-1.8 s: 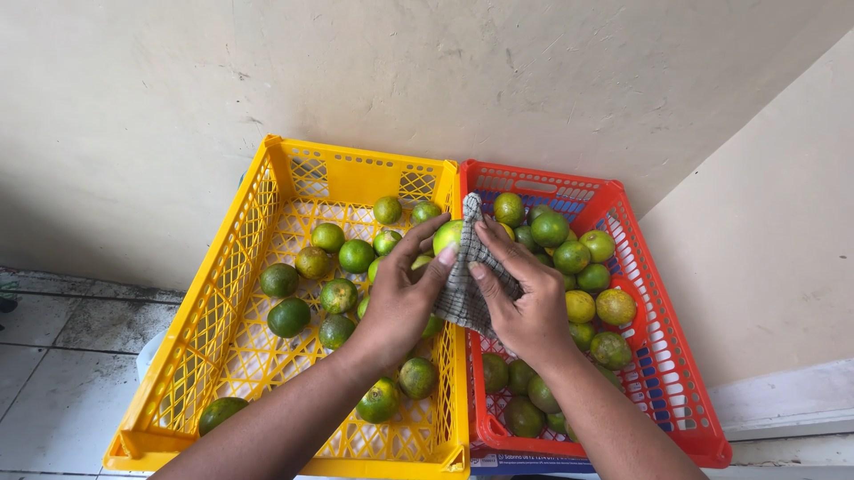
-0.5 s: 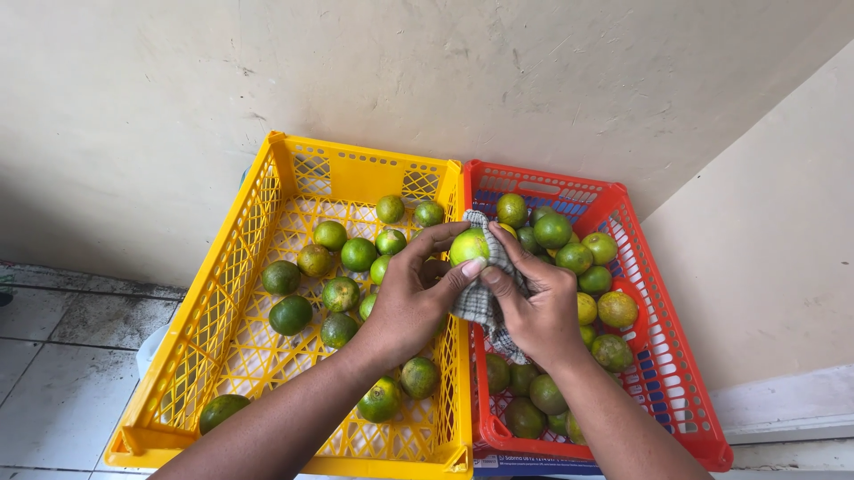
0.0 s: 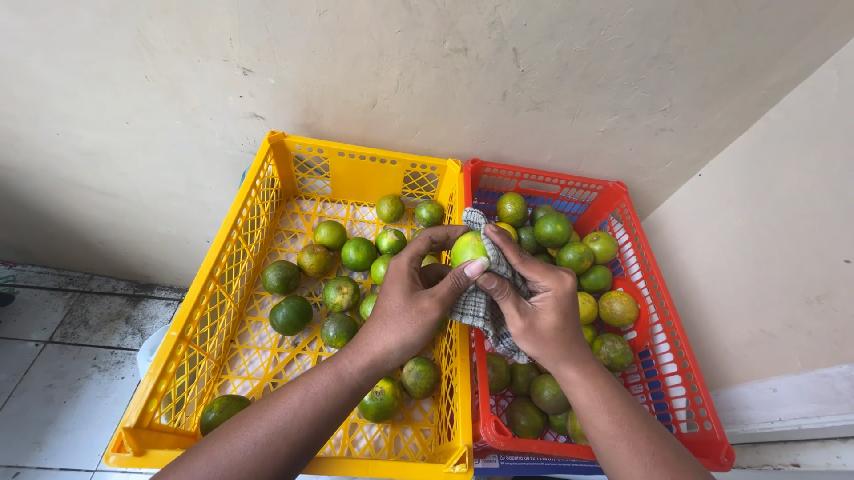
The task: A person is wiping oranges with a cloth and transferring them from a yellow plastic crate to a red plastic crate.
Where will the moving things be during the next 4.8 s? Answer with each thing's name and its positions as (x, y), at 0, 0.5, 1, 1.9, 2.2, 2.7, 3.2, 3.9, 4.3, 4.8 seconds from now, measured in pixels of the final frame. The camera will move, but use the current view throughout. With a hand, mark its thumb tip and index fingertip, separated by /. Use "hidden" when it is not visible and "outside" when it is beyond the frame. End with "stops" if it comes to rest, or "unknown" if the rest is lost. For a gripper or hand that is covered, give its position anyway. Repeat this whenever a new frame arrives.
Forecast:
left hand: (475, 268)/(469, 237) (474, 266)/(469, 236) (460, 259)/(466, 225) (455, 251)/(455, 237) (468, 263)/(475, 240) (463, 255)/(469, 245) (461, 254)/(459, 232) (481, 274)/(477, 239) (473, 265)/(471, 239) (467, 261)/(469, 241)
right hand: (479, 279)/(488, 230) (481, 270)/(484, 229) (478, 278)/(480, 237) (489, 259)/(484, 222) (474, 283)/(483, 233) (482, 267)/(483, 231) (470, 282)/(485, 226) (494, 268)/(484, 236) (494, 272)/(475, 240) (478, 277)/(472, 243)

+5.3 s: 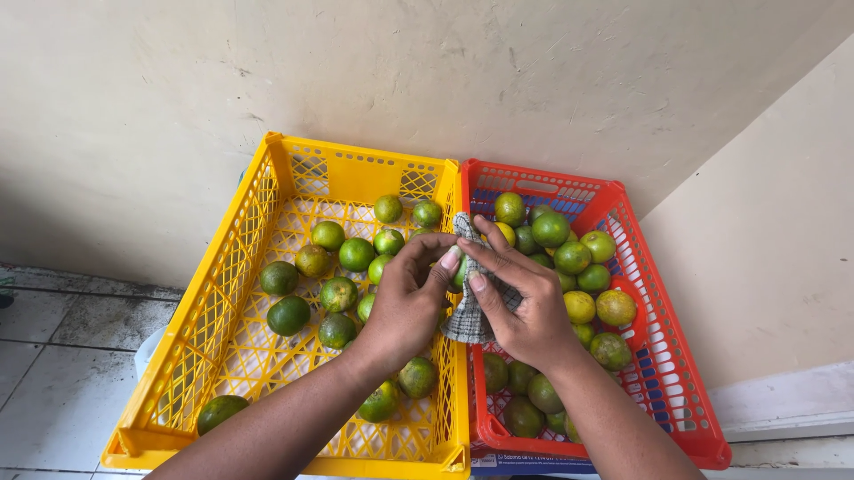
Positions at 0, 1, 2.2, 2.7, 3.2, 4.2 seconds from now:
checkered cloth: (470, 296) (485, 295) (484, 294) (486, 288) stops
left hand: (458, 254)/(462, 238) (477, 270)/(477, 235) (465, 258)/(467, 238) (466, 257)/(466, 243) (459, 245)/(466, 239) (459, 258)/(466, 247)
right hand: (473, 278)/(463, 241) (490, 269)/(485, 229) (475, 285)/(483, 233) (469, 292)/(481, 238) (465, 298)/(478, 240) (464, 304)/(477, 239)

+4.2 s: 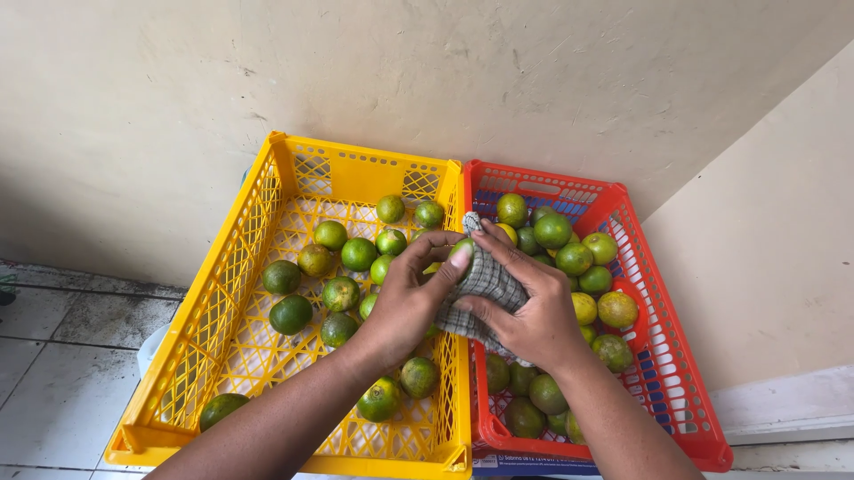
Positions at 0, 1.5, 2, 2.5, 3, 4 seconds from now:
left hand: (460, 257)/(467, 246) (454, 254)/(469, 243) (472, 268)/(473, 234) (468, 261)/(483, 237) (472, 267)/(475, 248) (453, 247)/(479, 252)
right hand: (464, 303)/(478, 238) (474, 291)/(487, 223) (475, 287)/(484, 231) (477, 286)/(485, 235) (465, 300)/(477, 233) (475, 299)/(485, 237)

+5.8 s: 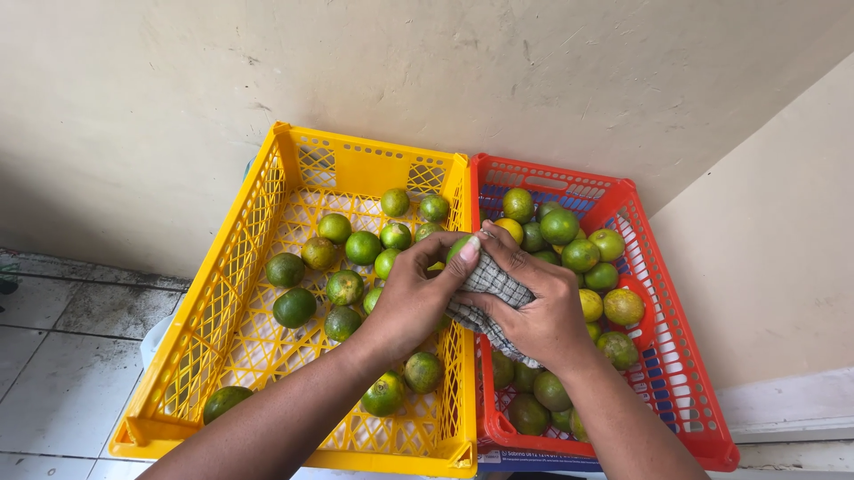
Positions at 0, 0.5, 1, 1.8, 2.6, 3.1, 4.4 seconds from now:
bright green orange: (464, 255) (471, 263) (470, 259) (471, 258) (479, 259) (486, 278) (463, 246)
left hand: (476, 249)/(483, 245) (466, 249)/(485, 244) (462, 243)/(479, 248) (470, 257)/(483, 254) (483, 265)/(483, 250) (499, 293)/(490, 263) (453, 236)/(462, 218)
right hand: (466, 296)/(481, 232) (464, 306)/(484, 225) (464, 304)/(485, 226) (463, 303)/(483, 234) (496, 265)/(484, 225) (507, 262)/(493, 222) (483, 273)/(472, 241)

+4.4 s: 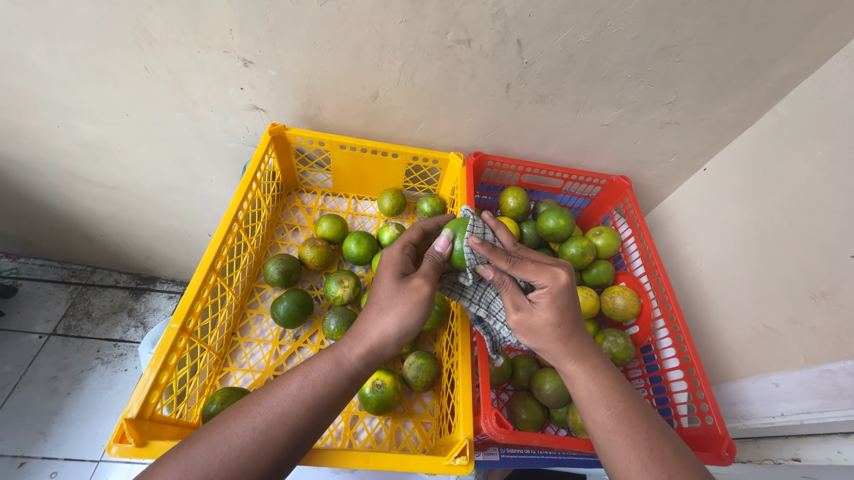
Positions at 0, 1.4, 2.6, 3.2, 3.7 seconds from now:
bright green orange: (459, 243) hidden (398, 359) stops
checkered cloth: (480, 280) (539, 280) (555, 335) (516, 301) (526, 250)
mottled olive-green orange: hidden hidden (511, 304) (477, 268) (475, 264)
left hand: (449, 234)/(459, 216) (405, 319)/(409, 296) (472, 286)/(444, 263) (484, 273)/(478, 243) (483, 266)/(472, 246)
right hand: (480, 270)/(469, 238) (544, 233)/(545, 220) (502, 331)/(502, 284) (479, 316)/(480, 244) (537, 227)/(537, 236)

